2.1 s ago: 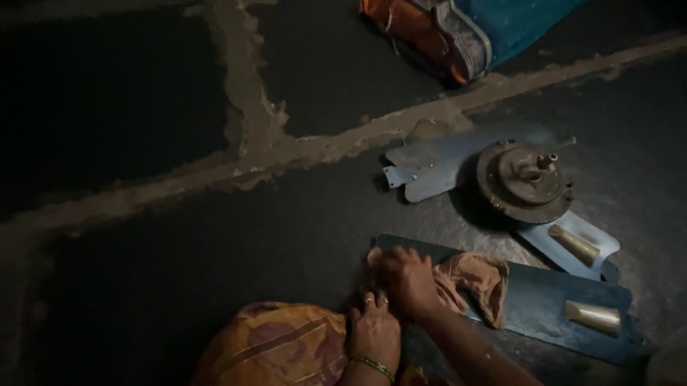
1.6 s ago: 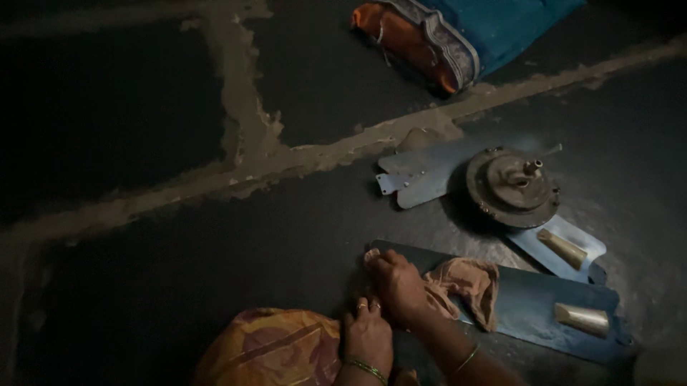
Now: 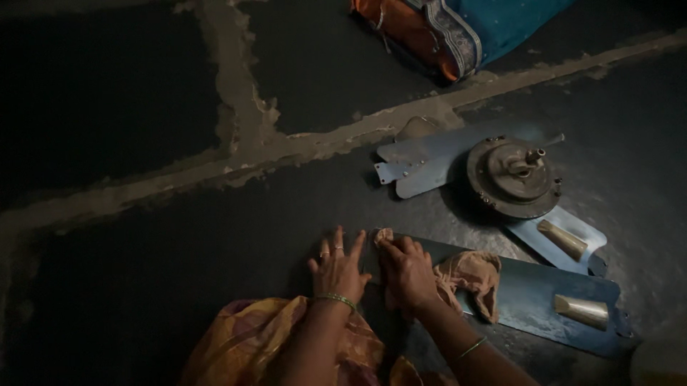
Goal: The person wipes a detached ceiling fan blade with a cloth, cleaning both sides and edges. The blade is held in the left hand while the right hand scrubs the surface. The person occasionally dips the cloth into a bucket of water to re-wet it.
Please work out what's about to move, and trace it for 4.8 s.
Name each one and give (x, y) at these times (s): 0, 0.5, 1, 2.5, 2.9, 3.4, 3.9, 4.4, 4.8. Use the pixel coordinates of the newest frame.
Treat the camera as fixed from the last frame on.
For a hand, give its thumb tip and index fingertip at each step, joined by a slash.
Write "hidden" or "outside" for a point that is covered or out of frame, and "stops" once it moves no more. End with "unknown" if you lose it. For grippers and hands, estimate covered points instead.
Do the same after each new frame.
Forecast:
tan cleaning cloth: (457, 279) (457, 283) (457, 285) (458, 288) (458, 288) (455, 285) (488, 296) (482, 300) (479, 308)
left hand: (366, 277)/(362, 235) (361, 281)/(371, 235) (361, 267)/(372, 234) (363, 256)/(370, 234) (361, 257)/(368, 236) (356, 258)/(366, 237) (354, 262)/(370, 234) (357, 276)/(366, 238) (357, 274)/(368, 237)
right hand: (386, 260)/(382, 240) (385, 271)/(370, 257) (395, 294)/(377, 264) (389, 289)/(377, 247) (387, 288)/(380, 241) (387, 290)/(379, 234) (436, 290)/(441, 243) (445, 290)/(446, 251) (419, 260)/(424, 238)

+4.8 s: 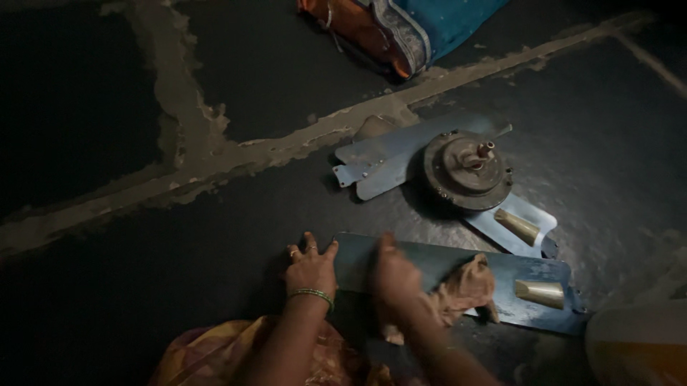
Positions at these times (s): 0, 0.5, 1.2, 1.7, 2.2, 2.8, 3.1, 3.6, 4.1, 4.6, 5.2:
tan cleaning cloth: (449, 298) (469, 295) (469, 297) (449, 295) (452, 293) (453, 295) (453, 295) (446, 296) (464, 298) (442, 306) (470, 316)
right hand: (388, 257)/(391, 235) (431, 278)/(436, 238) (425, 272)/(438, 234) (367, 280)/(355, 234) (373, 289)/(338, 245) (377, 293)/(357, 276) (371, 255)/(369, 249) (346, 281)/(335, 269) (409, 301)/(410, 295) (366, 309)/(358, 287) (469, 274)/(459, 263)

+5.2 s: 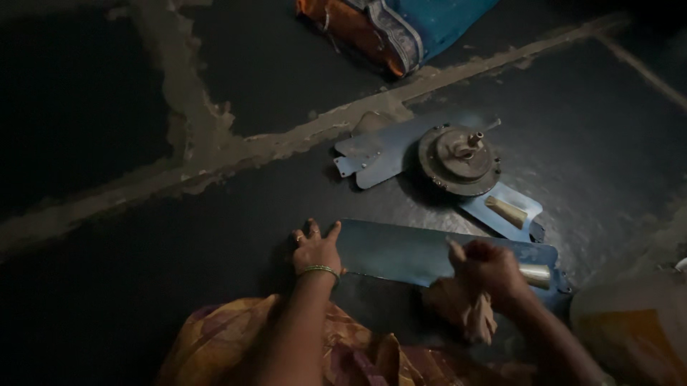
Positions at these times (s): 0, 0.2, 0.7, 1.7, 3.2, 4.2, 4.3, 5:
tan cleaning cloth: (465, 300) (453, 261) (456, 266) (475, 263) (443, 280) (467, 290) (448, 285) (503, 295)
right hand: (463, 261)/(454, 251) (490, 240)/(490, 242) (434, 266)/(436, 254) (485, 216)/(484, 211) (363, 265)/(344, 254) (409, 264)/(402, 230) (379, 256)/(372, 228) (445, 252)/(448, 233)

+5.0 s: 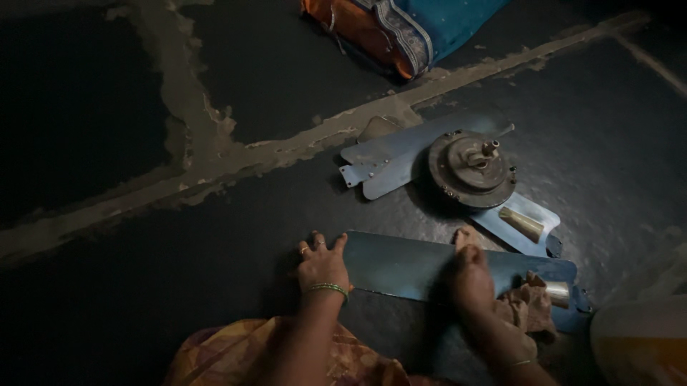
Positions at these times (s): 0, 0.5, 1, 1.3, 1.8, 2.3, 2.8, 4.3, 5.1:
tan cleaning cloth: (515, 308) (478, 304) (504, 319) (484, 313) (504, 310) (474, 312) stops
left hand: (348, 288)/(343, 232) (342, 292)/(337, 236) (343, 289)/(339, 235) (341, 289)/(337, 235) (359, 311)/(345, 271) (354, 326)/(345, 287) (353, 328)/(347, 290) (355, 326)/(349, 297) (358, 326)/(352, 287)
right hand: (454, 262)/(457, 242) (413, 267)/(411, 253) (434, 277)/(445, 248) (409, 286)/(401, 260) (425, 259)/(425, 255) (361, 263)/(355, 248) (358, 251)/(351, 241) (357, 264)/(346, 250) (355, 248)/(351, 243)

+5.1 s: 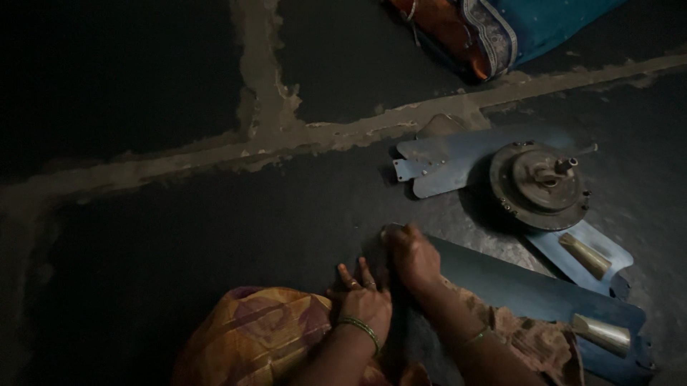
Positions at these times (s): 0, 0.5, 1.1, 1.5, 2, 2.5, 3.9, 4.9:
right hand: (392, 243)/(389, 238) (389, 252)/(384, 244) (410, 251)/(409, 244) (405, 237)/(403, 226) (398, 238)/(394, 226) (410, 239)/(407, 238) (398, 250)/(391, 237) (401, 252)/(390, 245)

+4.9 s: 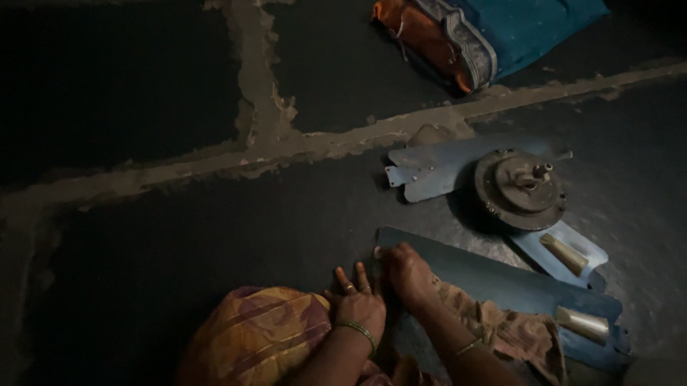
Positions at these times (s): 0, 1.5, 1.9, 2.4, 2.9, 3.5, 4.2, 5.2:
left hand: (373, 318)/(371, 294) (373, 325)/(373, 263) (376, 319)/(374, 281) (376, 325)/(376, 265) (380, 328)/(374, 270) (374, 324)/(375, 271) (380, 334)/(372, 272) (378, 327)/(374, 273)
right hand: (393, 256)/(383, 250) (394, 270)/(388, 265) (405, 253)/(395, 242) (400, 281)/(388, 271) (455, 261)/(449, 244) (422, 272)/(420, 266) (435, 269)/(435, 262) (479, 253)/(471, 254)

